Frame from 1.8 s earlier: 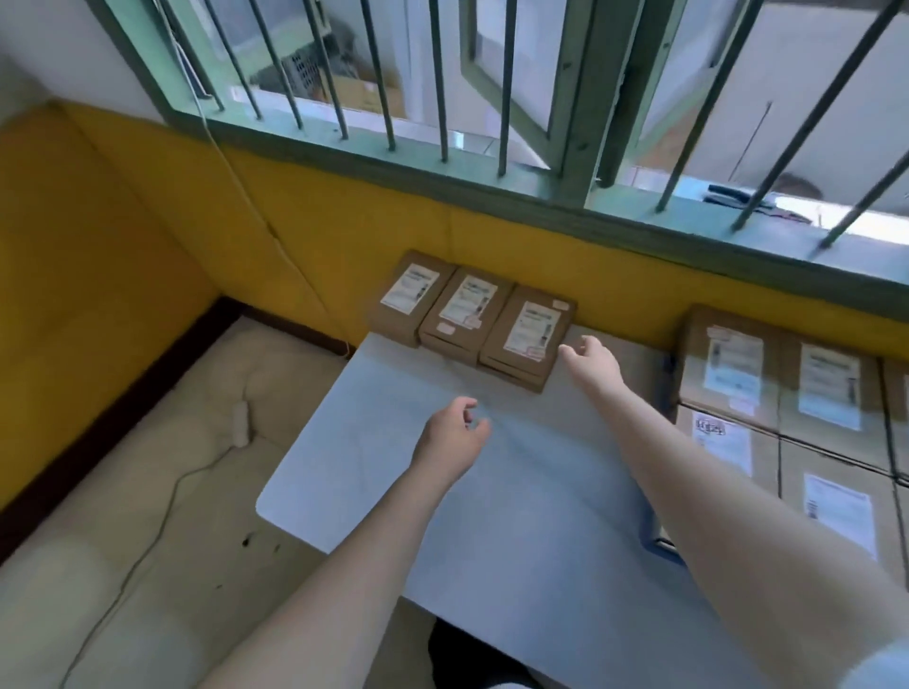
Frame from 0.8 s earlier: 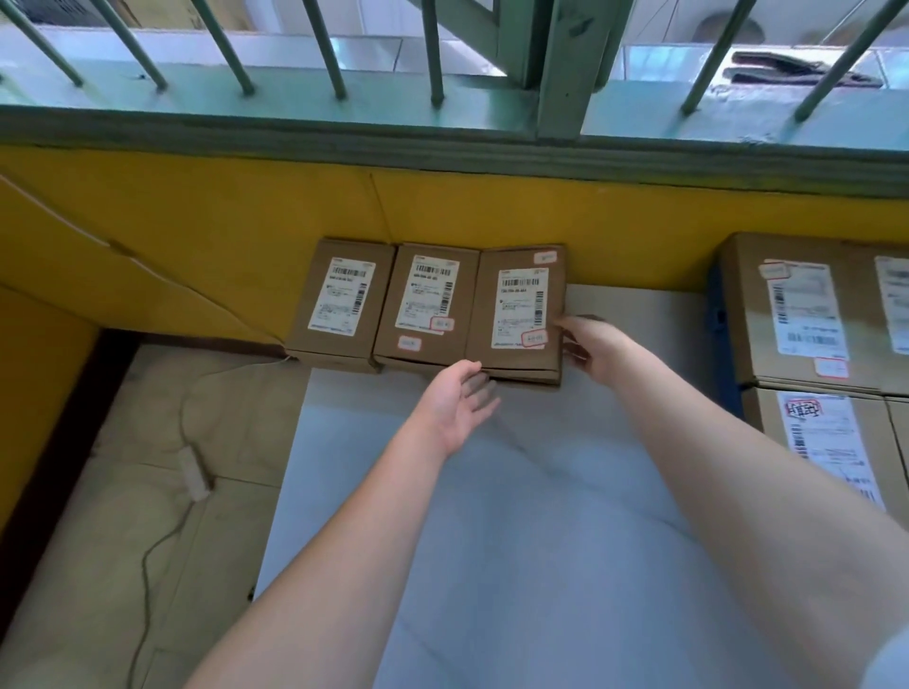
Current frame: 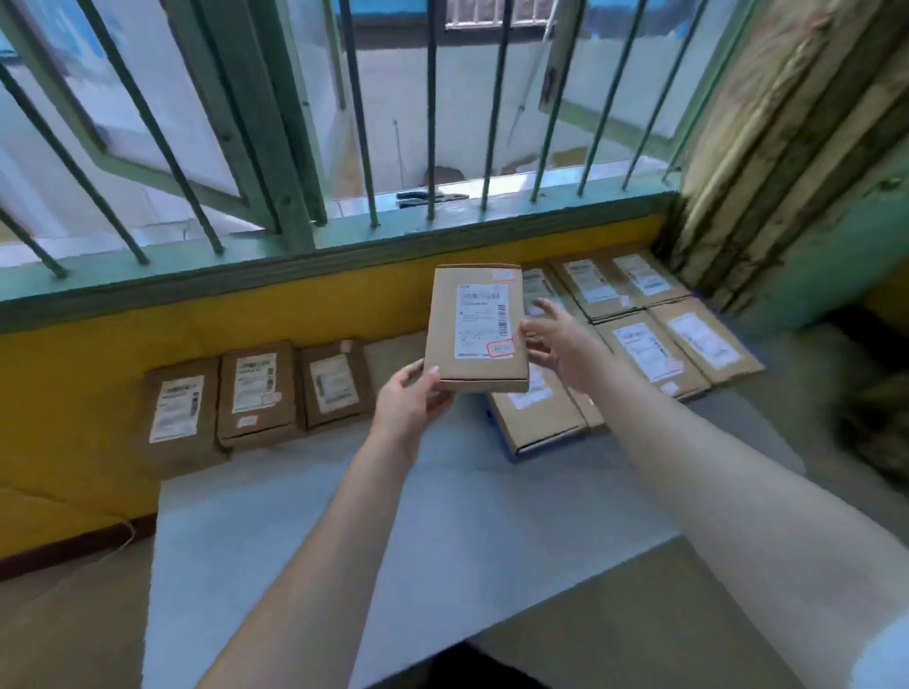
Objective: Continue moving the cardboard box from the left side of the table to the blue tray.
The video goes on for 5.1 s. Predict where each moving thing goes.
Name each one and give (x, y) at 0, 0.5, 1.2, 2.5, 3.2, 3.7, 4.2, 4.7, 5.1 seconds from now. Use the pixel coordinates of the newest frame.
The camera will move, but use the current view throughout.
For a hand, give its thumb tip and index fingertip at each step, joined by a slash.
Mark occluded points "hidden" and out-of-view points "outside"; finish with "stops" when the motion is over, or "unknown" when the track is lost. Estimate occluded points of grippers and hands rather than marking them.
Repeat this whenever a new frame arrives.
cardboard box with white label and two pink stickers: (480, 325) (768, 346) (714, 270) (649, 265) stops
cardboard box with white label and pink corner sticker: (335, 384) (335, 384) (335, 384) (335, 384) (335, 384) (336, 387) (369, 399) (594, 340) (763, 334)
left hand: (438, 371)/(435, 363) (738, 385)/(718, 365) (733, 301)/(695, 284) (598, 340)/(569, 333) (368, 436)/(345, 436) (329, 435)/(313, 448) (322, 429)/(324, 437) (537, 361)/(541, 370) (743, 367)/(729, 351)
right hand: (518, 326)/(530, 304) (827, 343)/(828, 315) (752, 274)/(739, 260) (583, 275)/(574, 252) (374, 353)/(378, 333) (340, 353)/(347, 341) (394, 354)/(397, 349) (655, 320)/(664, 296) (805, 358)/(796, 332)

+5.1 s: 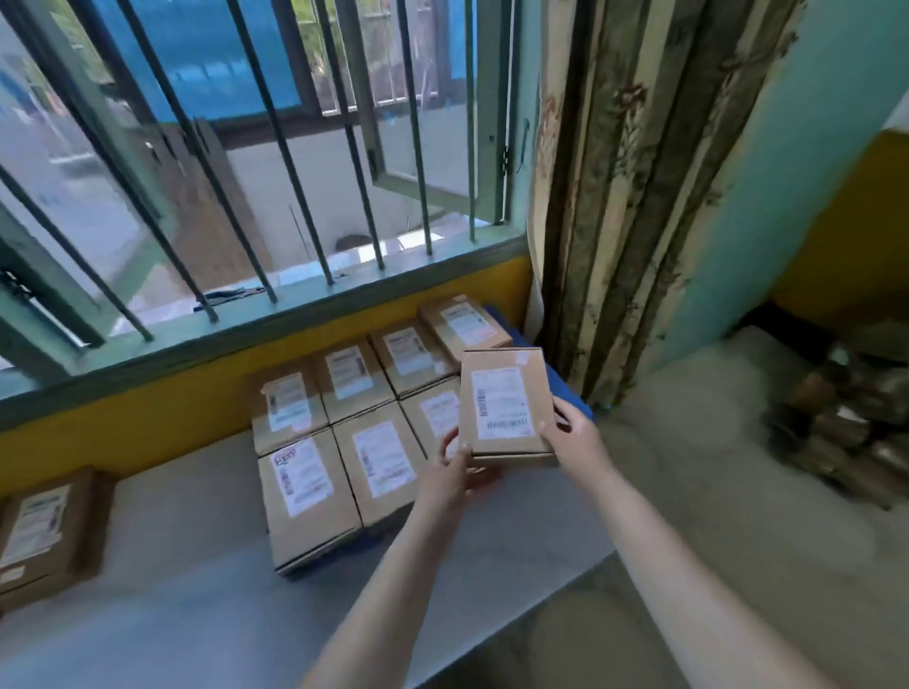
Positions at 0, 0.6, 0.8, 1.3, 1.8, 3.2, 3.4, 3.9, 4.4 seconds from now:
cardboard box with white label and pink corner sticker: (503, 403) (518, 389) stops
cardboard box with white label and two lower pink stickers: (38, 533) (38, 533) (38, 533) (38, 533) (38, 533) (53, 523) (46, 522) (105, 492) (360, 428)
left hand: (471, 447)/(466, 429) (522, 433)/(513, 424) (517, 432)/(509, 422) (482, 404)/(468, 388) (192, 572)/(160, 553) (4, 610)/outside outside (5, 497)/(4, 480) (302, 407)/(300, 400)
right hand: (543, 424)/(539, 395) (546, 381)/(542, 382) (542, 381)/(537, 383) (496, 331)/(491, 331) (202, 455)/(225, 420) (54, 534)/(75, 530) (50, 537)/(81, 525) (109, 500)/(109, 491) (403, 434)/(411, 437)

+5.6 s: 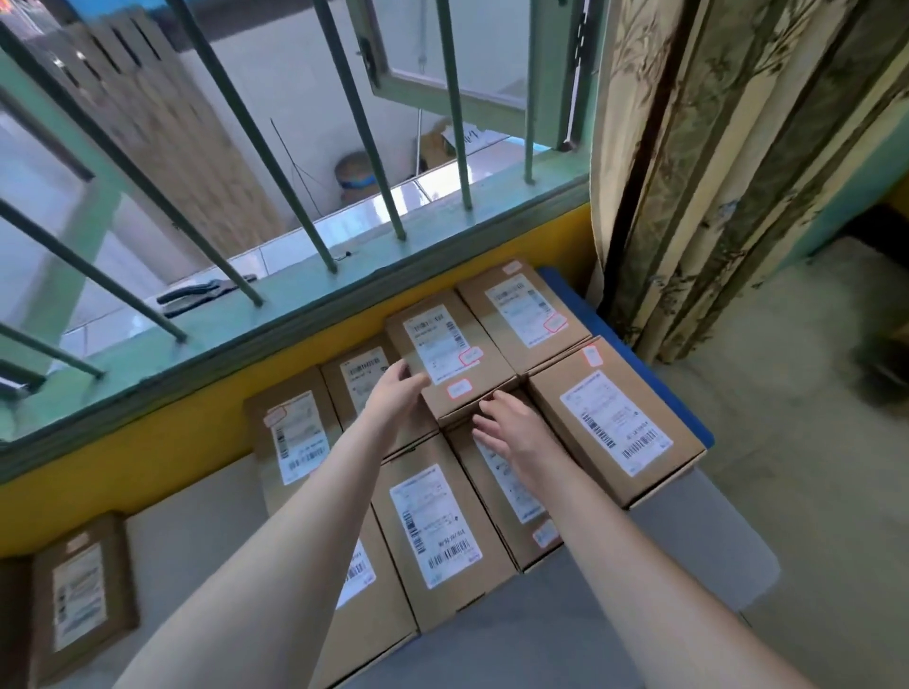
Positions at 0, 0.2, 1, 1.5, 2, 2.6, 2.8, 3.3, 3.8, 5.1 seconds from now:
cardboard box with red-outlined sticker on its label: (81, 597) (81, 597) (81, 597) (79, 589) (118, 566) (442, 472) (507, 487) (521, 470) stops
cardboard box with plain white shipping label: (13, 625) (13, 625) (13, 625) (13, 625) (13, 625) (13, 625) (13, 625) (13, 625) (13, 625) outside
left hand: (433, 378)/(424, 366) (431, 388)/(409, 359) outside (14, 682)/(17, 668) (21, 613)/(36, 597) (371, 436)/(370, 429) (440, 440)/(443, 432) (464, 449)/(440, 432) (327, 466)/(326, 453) outside
right hand: (482, 407)/(490, 399) (476, 406)/(485, 394) (50, 589)/(58, 602) (87, 625)/(141, 589) (119, 607)/(139, 578) (506, 488)/(524, 503) (575, 514)/(585, 530) (593, 534)/(589, 538) (446, 488)/(467, 457) outside

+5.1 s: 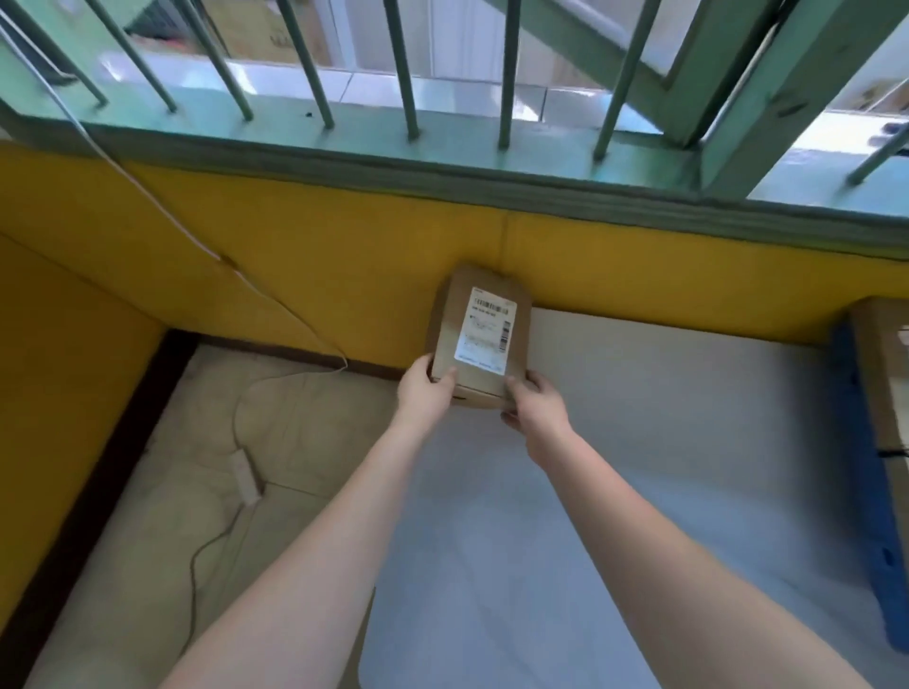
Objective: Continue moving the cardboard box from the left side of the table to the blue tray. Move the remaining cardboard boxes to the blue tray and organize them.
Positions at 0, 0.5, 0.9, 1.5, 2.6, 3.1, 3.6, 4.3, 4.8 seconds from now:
cardboard box with plain white shipping label: (483, 332) (772, 389) outside outside hidden hidden outside stops
cardboard box with plain white shipping label: hidden (467, 348) (467, 348) (467, 348) (467, 348) (479, 352) (732, 398) outside outside
left hand: (453, 367)/(440, 358) (810, 341)/(777, 290) outside outside (437, 343)/(437, 342) (446, 371)/(438, 366) (696, 340)/(672, 304) outside outside
right hand: (507, 374)/(519, 368) outside outside outside (566, 374)/(555, 380) (504, 388)/(518, 369) (828, 476)/(834, 443) outside outside

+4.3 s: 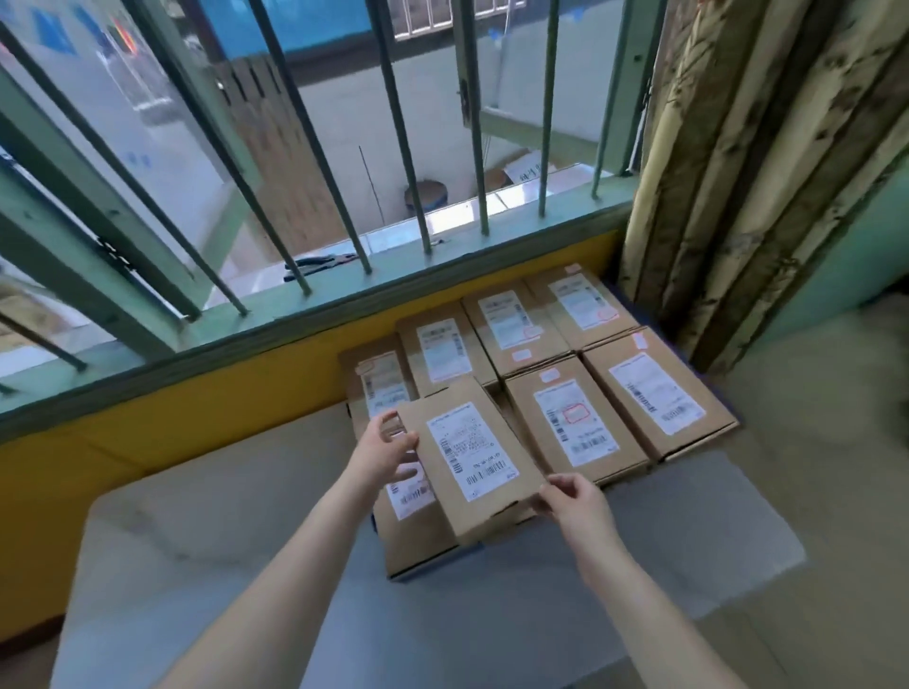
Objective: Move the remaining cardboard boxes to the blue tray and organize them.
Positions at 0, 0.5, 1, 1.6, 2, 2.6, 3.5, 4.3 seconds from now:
cardboard box with plain white shipping label: (470, 455) (492, 460) (493, 452) (492, 449) (498, 455) stops
left hand: (417, 434)/(402, 414) (447, 442)/(441, 429) (552, 497)/(515, 424) (565, 500)/(539, 437) (530, 425)/(484, 391) (445, 370)/(425, 388) (374, 416)/(367, 443) (420, 474)/(393, 491)
right hand: (542, 490)/(541, 485) (564, 510)/(561, 507) (724, 423)/(743, 400) (682, 403)/(681, 395) (682, 364)/(686, 360) (611, 308)/(621, 310) (612, 307)/(615, 326) (646, 325)/(661, 361)

